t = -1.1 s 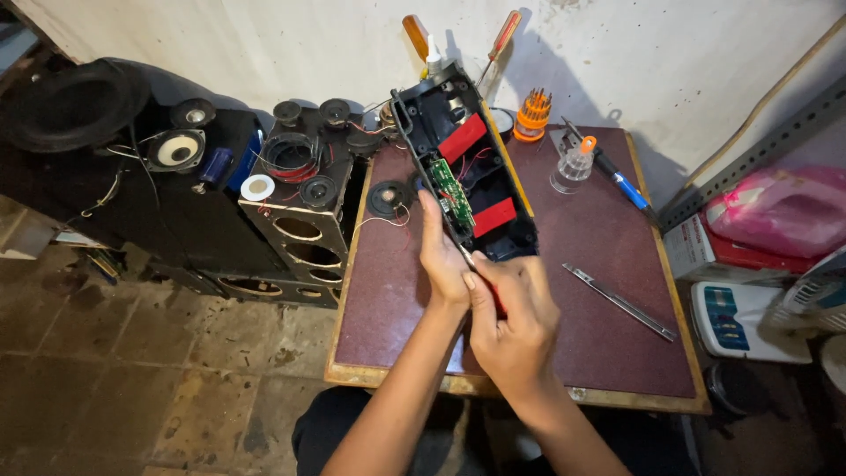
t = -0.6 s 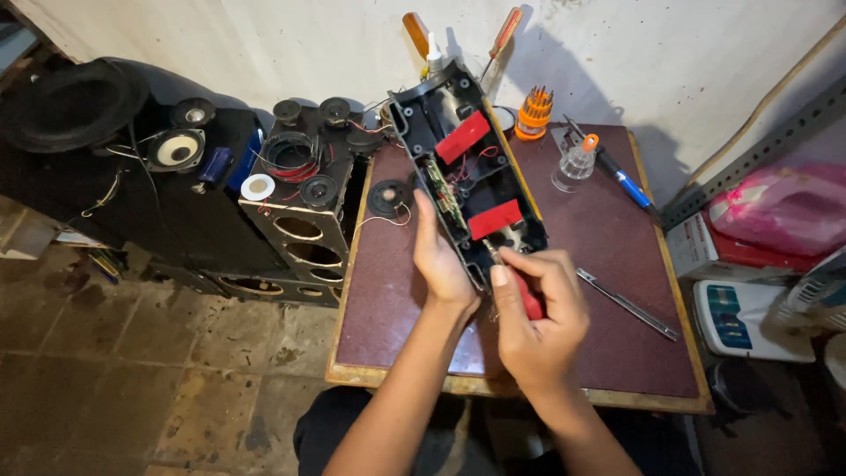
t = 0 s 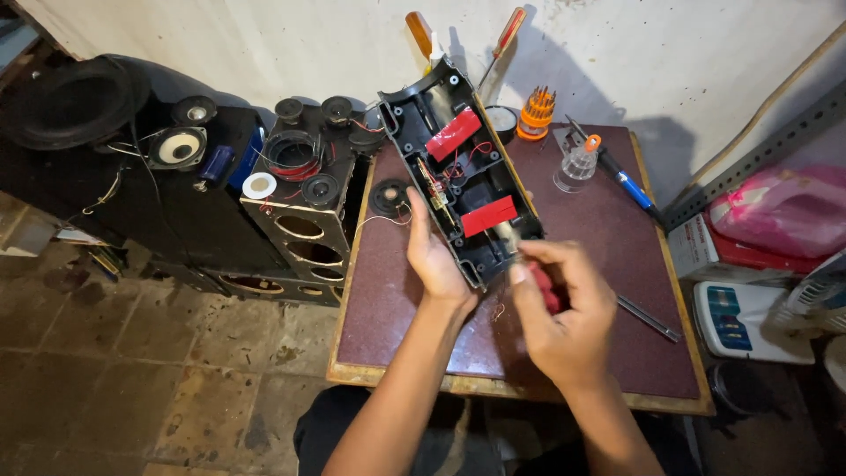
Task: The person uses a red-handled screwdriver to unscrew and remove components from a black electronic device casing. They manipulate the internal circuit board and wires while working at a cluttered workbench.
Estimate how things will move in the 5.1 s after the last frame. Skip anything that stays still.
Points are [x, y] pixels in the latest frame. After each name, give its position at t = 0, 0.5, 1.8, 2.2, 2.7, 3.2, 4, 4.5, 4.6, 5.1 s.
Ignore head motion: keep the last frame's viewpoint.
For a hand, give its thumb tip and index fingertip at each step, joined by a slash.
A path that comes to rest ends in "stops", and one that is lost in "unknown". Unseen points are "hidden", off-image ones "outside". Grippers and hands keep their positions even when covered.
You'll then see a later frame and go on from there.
black speaker casing: [459, 169] [463, 164] [444, 170] [438, 168] [431, 168] [431, 164] [443, 167] [441, 165] [443, 167] [435, 164]
red-handled screwdriver: [539, 279] [504, 297] [573, 287] [594, 277] [565, 282] [559, 282] [558, 275] [550, 275] [552, 276] [559, 273]
left hand: [405, 186]/[444, 160] [417, 197]/[446, 160] [394, 187]/[442, 147] [394, 182]/[442, 148] [387, 188]/[431, 148] [389, 188]/[433, 147] [394, 189]/[428, 156] [390, 191]/[420, 157] [393, 189]/[420, 156] [385, 184]/[422, 146]
right hand: [518, 264]/[524, 247] [484, 286]/[483, 274] [552, 272]/[545, 264] [582, 262]/[588, 205] [543, 266]/[531, 245] [546, 267]/[530, 247] [543, 262]/[533, 251] [538, 256]/[530, 246] stops

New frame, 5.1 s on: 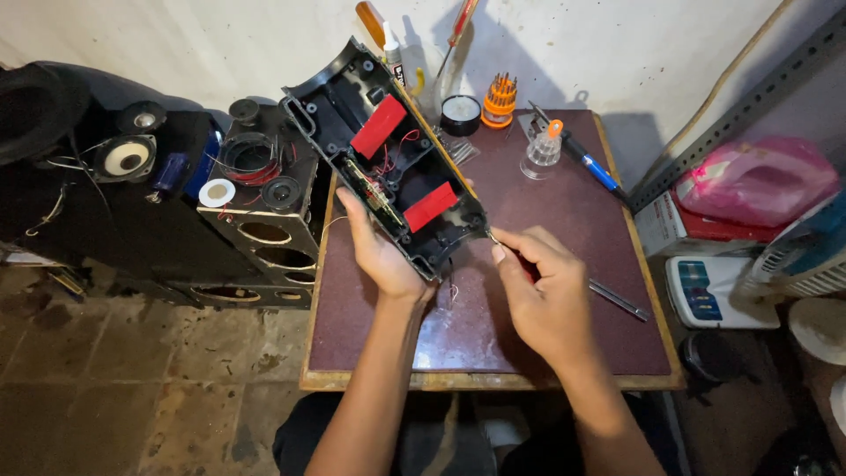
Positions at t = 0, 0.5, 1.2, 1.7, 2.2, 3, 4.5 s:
left hand: [337, 184]/[375, 142] [349, 181]/[378, 146] [350, 184]/[373, 145] [349, 184]/[370, 147] [345, 185]/[369, 145] [348, 188]/[369, 148] [352, 195]/[389, 142]

